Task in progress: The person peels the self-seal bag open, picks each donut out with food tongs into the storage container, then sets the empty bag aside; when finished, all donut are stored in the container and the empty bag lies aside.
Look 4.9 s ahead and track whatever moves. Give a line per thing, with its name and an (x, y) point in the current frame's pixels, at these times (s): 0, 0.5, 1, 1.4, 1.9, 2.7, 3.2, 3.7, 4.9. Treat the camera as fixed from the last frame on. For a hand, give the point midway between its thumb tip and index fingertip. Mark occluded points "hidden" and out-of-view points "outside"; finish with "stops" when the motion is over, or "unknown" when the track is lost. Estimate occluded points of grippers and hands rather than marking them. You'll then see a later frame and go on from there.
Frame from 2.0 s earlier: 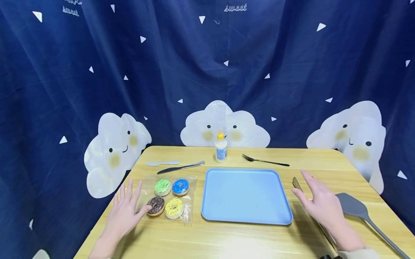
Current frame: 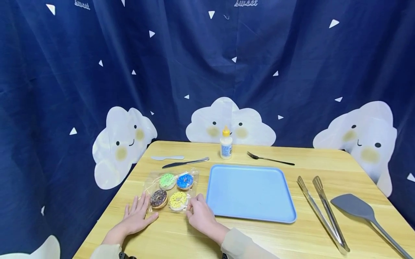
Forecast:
right hand: (186, 215) (186, 215) (190, 210) (202, 210) (194, 203) (203, 202) (194, 195) (205, 192) (205, 186)

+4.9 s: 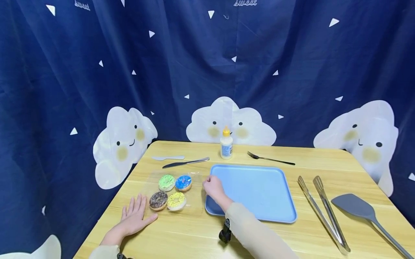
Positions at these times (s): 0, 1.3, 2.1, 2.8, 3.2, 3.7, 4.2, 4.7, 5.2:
metal food tongs: (324, 214) (324, 214) (324, 214) (324, 214) (323, 213) (323, 207) (299, 192) (271, 184) (250, 184)
left hand: (148, 207) (158, 197) (176, 195) (181, 198) (179, 195) (176, 193) (174, 191) stops
right hand: (205, 186) (220, 181) (294, 191) (336, 211) (328, 207) (327, 212) (307, 201) (280, 191) (255, 190)

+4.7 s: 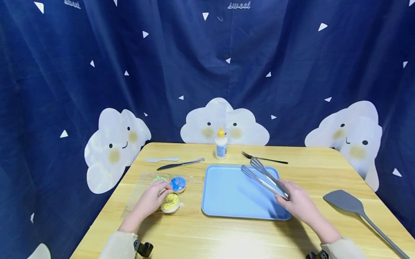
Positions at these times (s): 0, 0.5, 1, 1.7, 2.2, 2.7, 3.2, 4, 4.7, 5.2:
metal food tongs: (268, 182) (248, 183) (222, 192) (202, 199) (197, 201) (195, 201) (202, 200) (237, 192) (281, 189) (287, 190)
yellow frosted donut: (171, 203) (171, 203) (171, 203) (171, 203) (171, 203) (168, 203) (175, 201) (208, 186) (251, 176) (259, 176)
right hand: (276, 189) (253, 189) (227, 195) (210, 203) (205, 203) (203, 203) (210, 202) (245, 196) (289, 195) (296, 195)

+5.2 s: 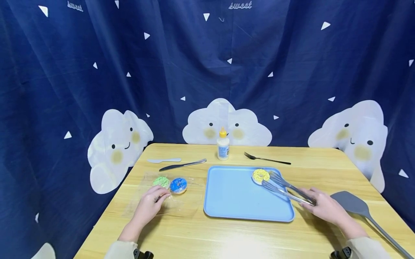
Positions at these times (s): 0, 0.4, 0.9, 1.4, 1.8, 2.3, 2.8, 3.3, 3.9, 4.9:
metal food tongs: (290, 191) (297, 188) (272, 187) (236, 191) (216, 197) (200, 195) (196, 195) (192, 193) (201, 195) (255, 195)
blue frosted donut: (178, 186) (178, 186) (178, 186) (178, 186) (178, 186) (178, 186) (178, 186) (172, 184) (180, 184) (230, 177)
right hand: (299, 196) (305, 195) (281, 194) (243, 196) (222, 201) (208, 200) (203, 200) (197, 198) (209, 201) (265, 203)

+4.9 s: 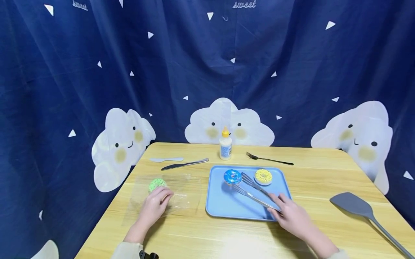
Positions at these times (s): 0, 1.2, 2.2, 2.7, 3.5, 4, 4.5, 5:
metal food tongs: (257, 195) (293, 215) (244, 196) (217, 198) (190, 194) (185, 194) (183, 193) (191, 193)
blue frosted donut: (233, 177) (259, 196) stops
green frosted donut: (158, 186) (158, 186) (158, 186) (158, 186) (158, 186) (158, 186) (159, 187) (167, 186)
right hand: (268, 203) (304, 224) (253, 203) (223, 202) (193, 197) (187, 196) (186, 196) (195, 196)

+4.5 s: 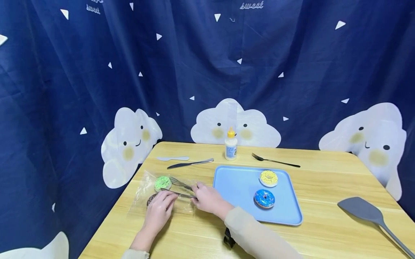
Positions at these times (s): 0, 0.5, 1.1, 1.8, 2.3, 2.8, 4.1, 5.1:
metal food tongs: (187, 192) (196, 192) (210, 195) (236, 197) (259, 191) (259, 191) (219, 199) (192, 206)
green frosted donut: (163, 184) (171, 184) (184, 186) (209, 184) (235, 177) stops
right hand: (190, 195) (199, 195) (216, 199) (245, 202) (268, 198) (267, 199) (226, 205) (195, 209)

